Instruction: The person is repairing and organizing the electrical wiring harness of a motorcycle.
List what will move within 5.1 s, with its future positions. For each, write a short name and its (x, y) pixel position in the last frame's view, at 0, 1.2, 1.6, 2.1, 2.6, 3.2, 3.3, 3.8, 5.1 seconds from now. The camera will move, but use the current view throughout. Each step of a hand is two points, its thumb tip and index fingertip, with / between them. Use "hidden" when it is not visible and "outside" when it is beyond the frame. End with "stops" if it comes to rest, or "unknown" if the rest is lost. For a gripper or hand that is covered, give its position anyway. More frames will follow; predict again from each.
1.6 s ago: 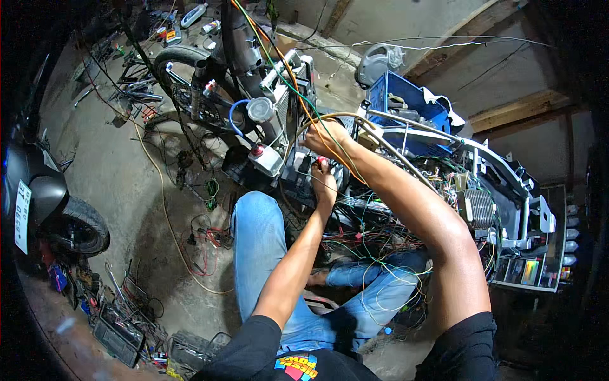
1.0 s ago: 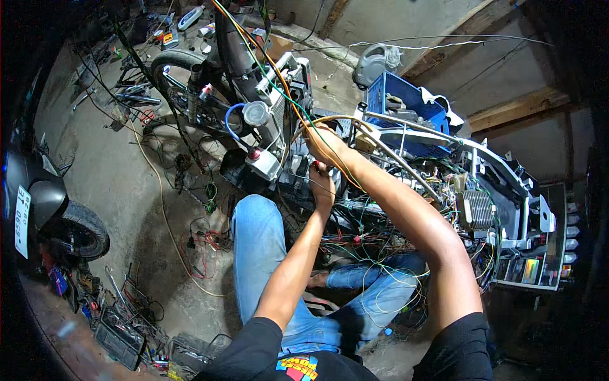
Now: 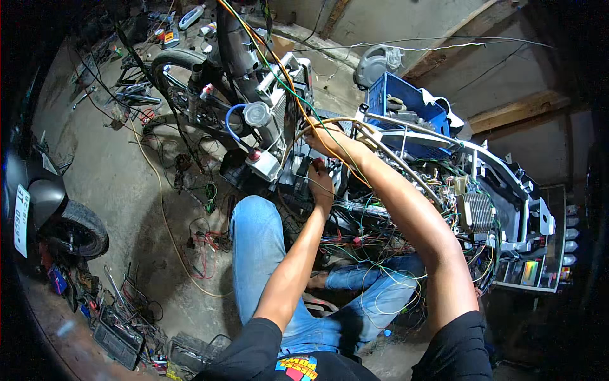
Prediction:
right hand: (304, 133)/(305, 131) (304, 136)/(304, 135) (307, 142)/(307, 140) (300, 141)/(302, 137) (299, 141)/(300, 135) (300, 145)/(299, 139) (301, 139)/(302, 136) (301, 150)/(301, 144) (305, 146)/(309, 136)

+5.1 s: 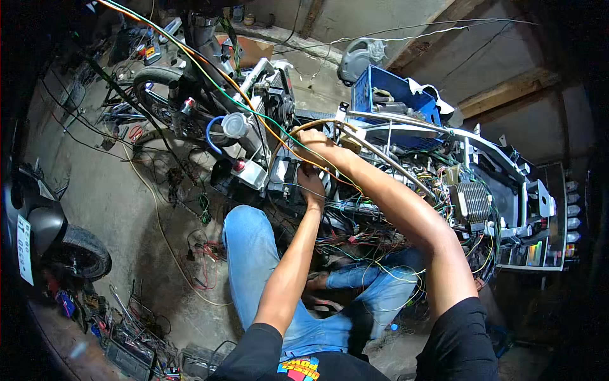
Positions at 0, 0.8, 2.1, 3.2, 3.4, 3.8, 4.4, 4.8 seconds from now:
right hand: (296, 149)/(300, 137) (297, 148)/(298, 139) (299, 154)/(298, 143) (296, 154)/(292, 151) (292, 152)/(291, 151) (291, 155)/(290, 153) (280, 160)/(284, 160) (293, 143)/(299, 138)

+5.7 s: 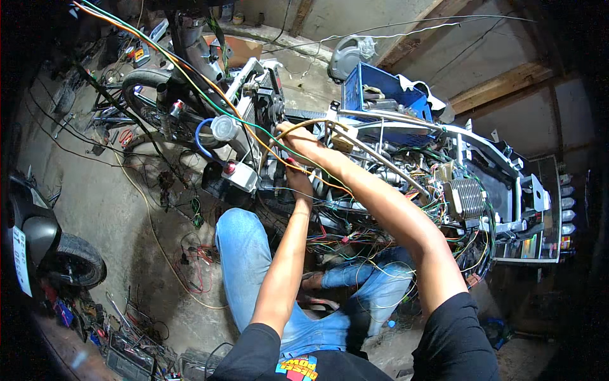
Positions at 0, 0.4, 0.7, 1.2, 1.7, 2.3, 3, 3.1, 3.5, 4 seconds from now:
right hand: (275, 142)/(281, 138) (281, 144)/(281, 137) (281, 144)/(286, 138) (290, 143)/(285, 138) (289, 145)/(283, 140) (284, 144)/(284, 142) (281, 144)/(282, 142) (285, 148)/(285, 143) (283, 142)/(283, 141) (287, 142)/(288, 140)

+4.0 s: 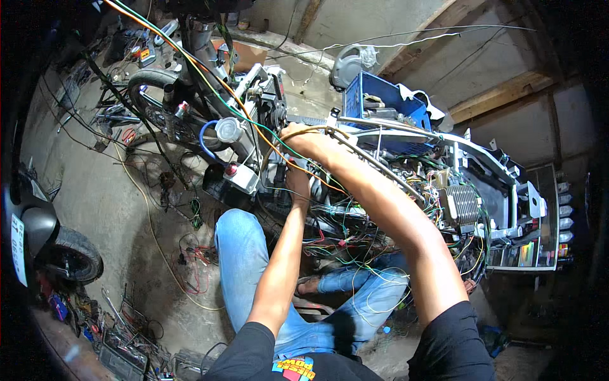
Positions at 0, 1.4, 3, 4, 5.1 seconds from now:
left hand: (291, 162)/(290, 162) (301, 161)/(297, 158) (295, 165)/(293, 160) (308, 164)/(307, 161) (295, 164)/(296, 161)

